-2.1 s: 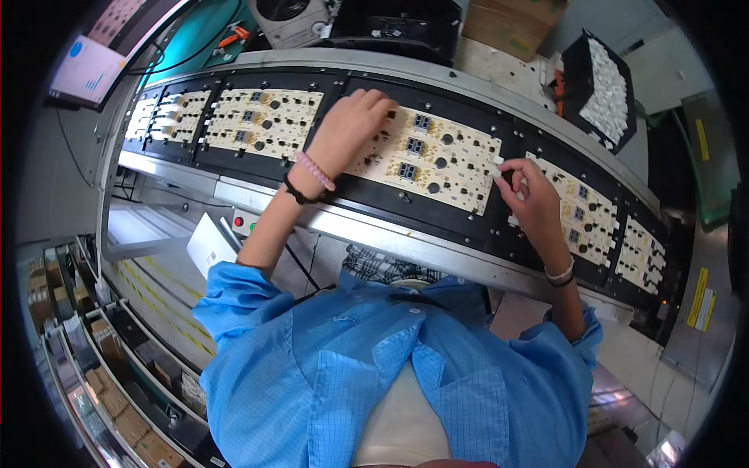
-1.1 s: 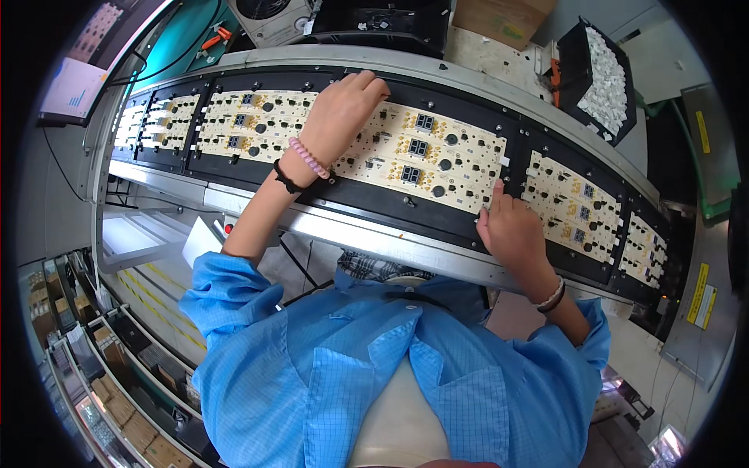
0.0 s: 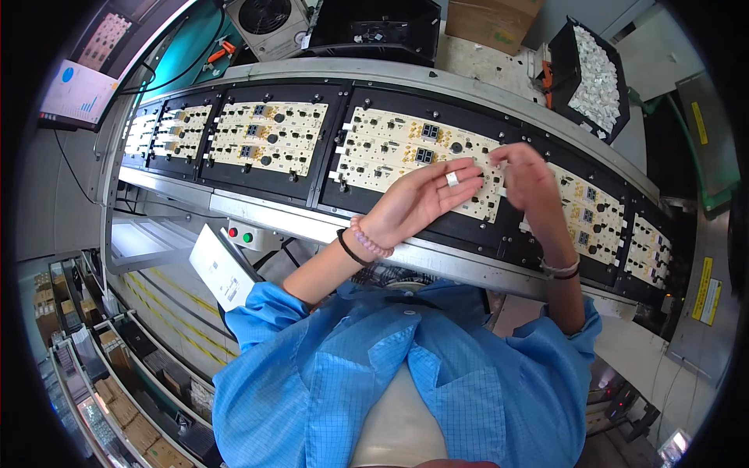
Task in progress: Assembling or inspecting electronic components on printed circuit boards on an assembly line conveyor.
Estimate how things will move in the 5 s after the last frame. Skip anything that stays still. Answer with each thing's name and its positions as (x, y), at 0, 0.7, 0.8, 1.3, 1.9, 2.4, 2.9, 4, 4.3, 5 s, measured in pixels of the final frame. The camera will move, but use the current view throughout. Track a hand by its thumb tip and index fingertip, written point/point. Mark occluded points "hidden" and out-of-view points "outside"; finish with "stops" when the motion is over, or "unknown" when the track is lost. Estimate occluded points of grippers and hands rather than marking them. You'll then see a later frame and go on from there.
small white connector: (452, 179) (359, 195) (356, 197) (356, 206) (348, 201) (342, 200) (338, 196) (318, 187) (313, 182) hidden
small white connector: hidden (519, 188) (509, 199) (492, 218) (490, 217) (491, 210) (493, 210) (491, 215) (490, 215) (490, 224)
left hand: (440, 157)/(471, 162) (359, 198)/(365, 186) (353, 199)/(358, 187) (353, 208)/(356, 195) (345, 205)/(349, 191) (339, 203)/(343, 189) (334, 200)/(338, 186) (314, 189)/(318, 176) (315, 189)/(313, 171) (346, 152)/(348, 127)
right hand: (519, 163)/(498, 161) (518, 192)/(513, 184) (514, 204)/(506, 201) (503, 224)/(506, 214) (502, 228)/(504, 219) (505, 223)/(507, 213) (500, 220)/(500, 207) (502, 221)/(508, 216) (500, 219)/(507, 213) (531, 190)/(513, 163)

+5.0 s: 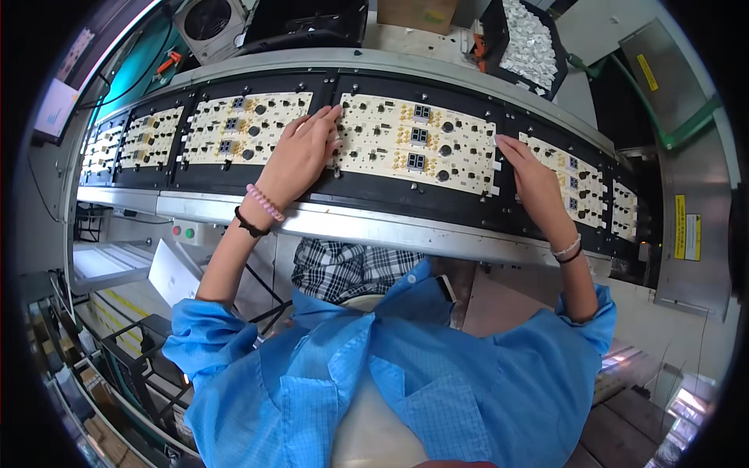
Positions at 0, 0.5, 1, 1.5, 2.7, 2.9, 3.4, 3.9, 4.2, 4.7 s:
small white connector: hidden hidden hidden hidden hidden hidden (314, 112) (289, 125) (274, 134) (246, 152)
small white connector: hidden hidden hidden hidden (347, 196) (341, 186) (335, 177) (323, 129) (307, 120) (291, 138)
left hand: (335, 140)/(336, 113) (339, 151)/(337, 125) (331, 169)/(335, 138) (339, 203)/(331, 189) (306, 112)/(304, 105) (311, 110)/(308, 106) (310, 112)/(308, 107) (314, 105)/(316, 104) (299, 103)/(300, 76) (243, 166)/(243, 148)
right hand: (520, 166)/(500, 141) (527, 168)/(511, 144) (520, 190)/(502, 161) (514, 215)/(495, 189) (357, 190)/(354, 195) (347, 192)/(342, 196) (350, 166)/(345, 169) (345, 125)/(334, 122) (329, 118)/(331, 109) (320, 132)/(326, 122)

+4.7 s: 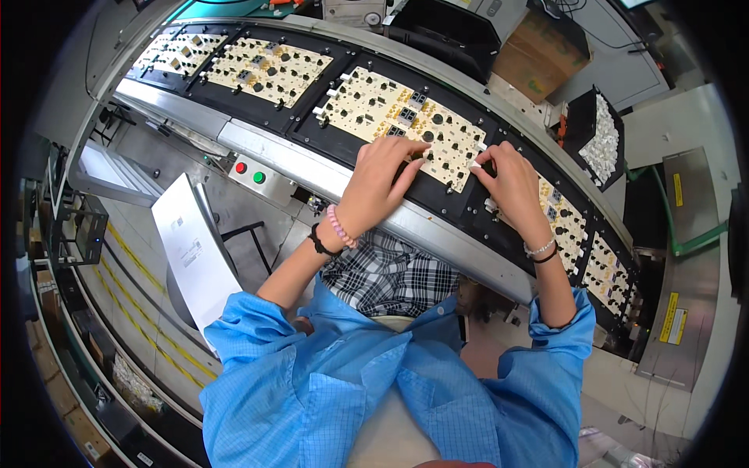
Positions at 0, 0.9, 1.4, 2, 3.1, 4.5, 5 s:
small white connector: (427, 153) hidden hidden hidden (392, 150) hidden hidden
small white connector: hidden hidden hidden hidden (507, 164) (472, 192) (471, 192)
left hand: (416, 163)/(425, 147) (403, 166)/(414, 156) (392, 160)/(403, 150) (393, 160)/(402, 149) (374, 154)/(385, 145) (359, 147)/(367, 137) (356, 104)/(355, 80)
right hand: (478, 168)/(487, 162) (486, 149)/(492, 147) (543, 128)/(540, 120) (592, 133)/(593, 125) (505, 164)/(500, 157) (477, 192)/(480, 184) (504, 177)/(489, 148)

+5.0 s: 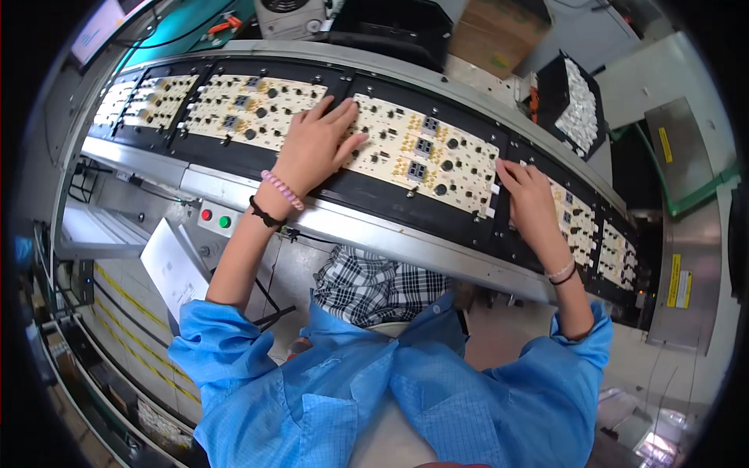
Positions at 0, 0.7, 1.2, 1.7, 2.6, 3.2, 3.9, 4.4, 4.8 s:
left hand: (362, 135)/(355, 107) (346, 174)/(341, 133) (322, 179)/(329, 155) (313, 171)/(326, 160) (326, 166)/(324, 163) (319, 164)/(319, 165) (311, 164)/(306, 167) (242, 216)/(250, 209) (164, 303)/(148, 300)
right hand: (517, 191)/(500, 164) (513, 211)/(495, 187) (522, 191)/(504, 182) (566, 142)/(578, 145) (565, 84)/(565, 82) (581, 89)/(575, 80) (557, 66)/(556, 66) (519, 29)/(492, 36) (363, 43)/(351, 56)

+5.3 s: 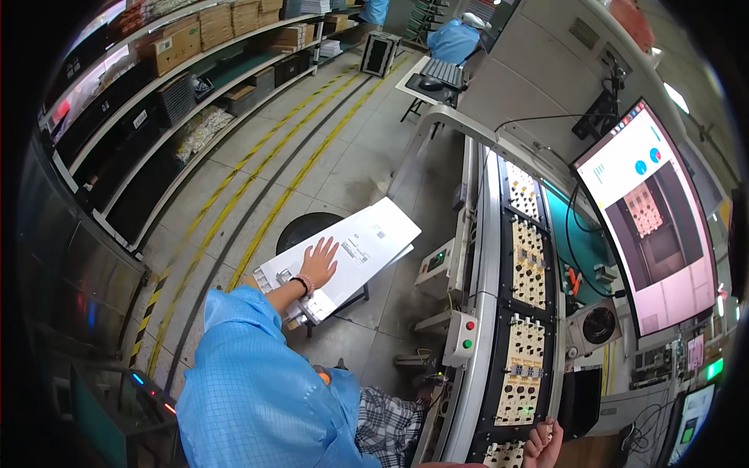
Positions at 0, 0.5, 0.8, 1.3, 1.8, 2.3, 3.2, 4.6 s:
small white connector: hidden hidden outside (523, 466) (527, 434) stops
small white connector: hidden hidden hidden hidden hidden hidden (549, 446) (526, 433)
left hand: (335, 264)/(337, 244) (331, 263)/(328, 240) (347, 221)/(343, 200) (349, 253)/(353, 236) (360, 254)/(365, 238) (359, 248)/(365, 235) (360, 244)/(366, 233) (361, 240)/(369, 230)
right hand: (556, 425)/(548, 422) (536, 466)/(533, 454) outside/(540, 466) (518, 467)/outside (523, 436)/(528, 437) (523, 437)/(527, 440) (544, 453)/(546, 442) (516, 439)/(519, 442)

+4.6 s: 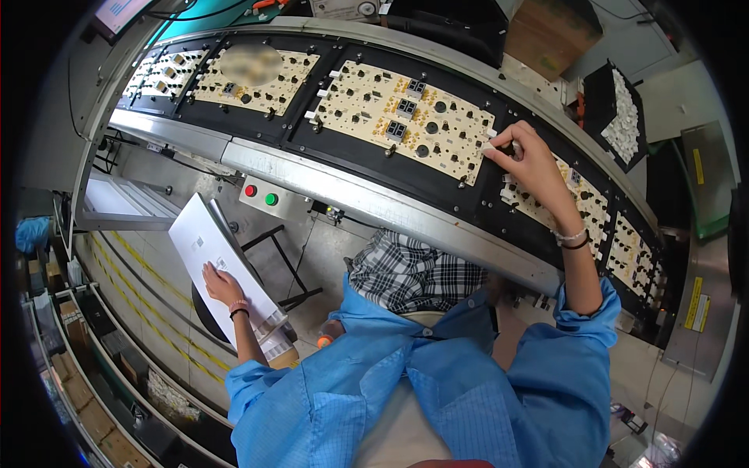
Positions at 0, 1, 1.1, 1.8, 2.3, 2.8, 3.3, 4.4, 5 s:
small white connector: hidden hidden hidden (514, 169) (522, 159) (534, 154) hidden (526, 147) hidden
left hand: (219, 270)/(209, 261) (217, 268)/(207, 259) (216, 268)/(207, 259) (347, 256)/(350, 251) (390, 209)/(387, 201) (369, 204)/(373, 193) (357, 194)/(359, 185) (397, 186)/(401, 181) (375, 158)/(373, 152)
right hand: (491, 151)/(498, 146) (490, 158)/(499, 152) (488, 159)/(498, 154) (508, 175)/(515, 166) (528, 151)/(518, 154) (539, 139)/(535, 150) (527, 140)/(507, 117) (542, 148)/(522, 127) (530, 150)/(514, 130)

